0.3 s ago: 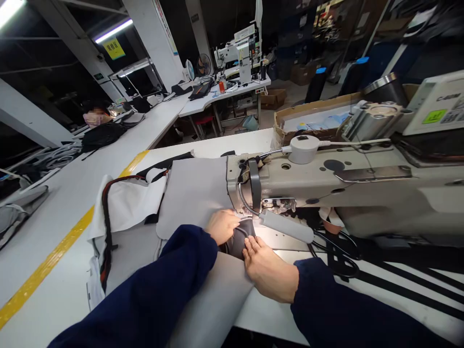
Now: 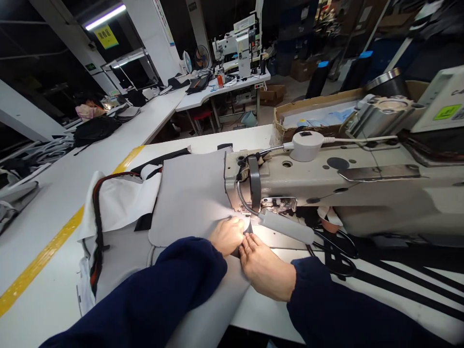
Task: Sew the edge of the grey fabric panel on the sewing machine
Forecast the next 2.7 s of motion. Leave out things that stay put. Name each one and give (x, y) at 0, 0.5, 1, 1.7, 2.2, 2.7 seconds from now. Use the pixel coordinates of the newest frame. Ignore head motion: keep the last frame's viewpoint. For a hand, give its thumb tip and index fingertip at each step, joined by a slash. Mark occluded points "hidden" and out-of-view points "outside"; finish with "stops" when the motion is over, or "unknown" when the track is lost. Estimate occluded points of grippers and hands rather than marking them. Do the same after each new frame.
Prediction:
grey and black fabric cover panel: (181, 222) (183, 216) (182, 211) stops
left hand: (242, 235)/(241, 236) (226, 222)/(229, 221) (230, 242)/(232, 231) (238, 236)/(241, 229) (241, 234)/(241, 234) unknown
right hand: (246, 269)/(241, 248) (247, 264)/(238, 240) (244, 266)/(239, 248) (244, 263)/(239, 247) (248, 259)/(242, 243) (246, 268)/(242, 252)

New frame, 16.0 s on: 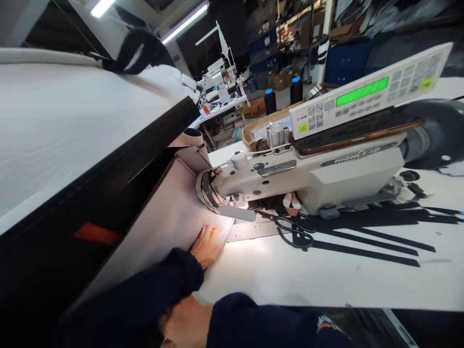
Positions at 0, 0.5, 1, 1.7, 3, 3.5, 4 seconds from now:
grey and black fabric cover panel: (149, 213) (160, 216) (161, 227) (163, 230) (164, 235) (170, 229) (170, 227)
left hand: (222, 246)/(224, 236) (205, 245)/(219, 234) (211, 248)/(225, 235) (221, 255)/(230, 240) (228, 259)/(239, 250) unknown
right hand: outside/(165, 332) outside (209, 347)/(209, 340) outside (234, 310)/(230, 304) (228, 270)/(225, 272) (229, 291)/(231, 289)

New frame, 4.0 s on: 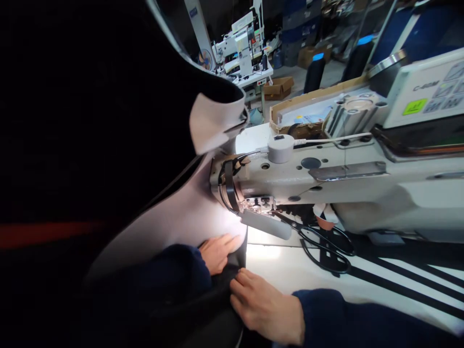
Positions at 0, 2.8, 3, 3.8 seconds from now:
grey and black fabric cover panel: (170, 217) (134, 203) (151, 186) (160, 198)
left hand: (224, 256)/(241, 240) (157, 243)/(176, 238) (162, 213)/(172, 217) (224, 250)/(233, 240)
right hand: (234, 306)/(237, 303) (245, 247)/(240, 241) (243, 252)/(237, 238) (244, 251)/(239, 237)

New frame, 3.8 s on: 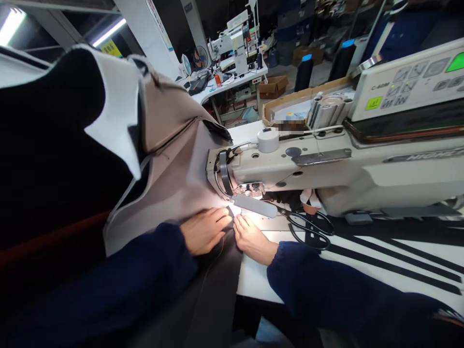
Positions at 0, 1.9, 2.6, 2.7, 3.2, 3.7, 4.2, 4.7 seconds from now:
grey and black fabric cover panel: (160, 189) (155, 200) (153, 194) (149, 206) (155, 211) (158, 211) (159, 214) (160, 217)
left hand: (220, 233)/(228, 224) (208, 240)/(228, 221) (174, 245)/(182, 250) (165, 266)/(179, 266) (162, 265)/(177, 262) (249, 229)/(243, 224) (229, 213)/(233, 213) (236, 223)/(239, 222)
right hand: (238, 236)/(234, 225) (243, 240)/(236, 228) (234, 261)/(223, 247) (235, 262)/(224, 246) (236, 252)/(227, 240) (233, 250)/(225, 246) (241, 241)/(233, 226) (247, 240)/(238, 235)

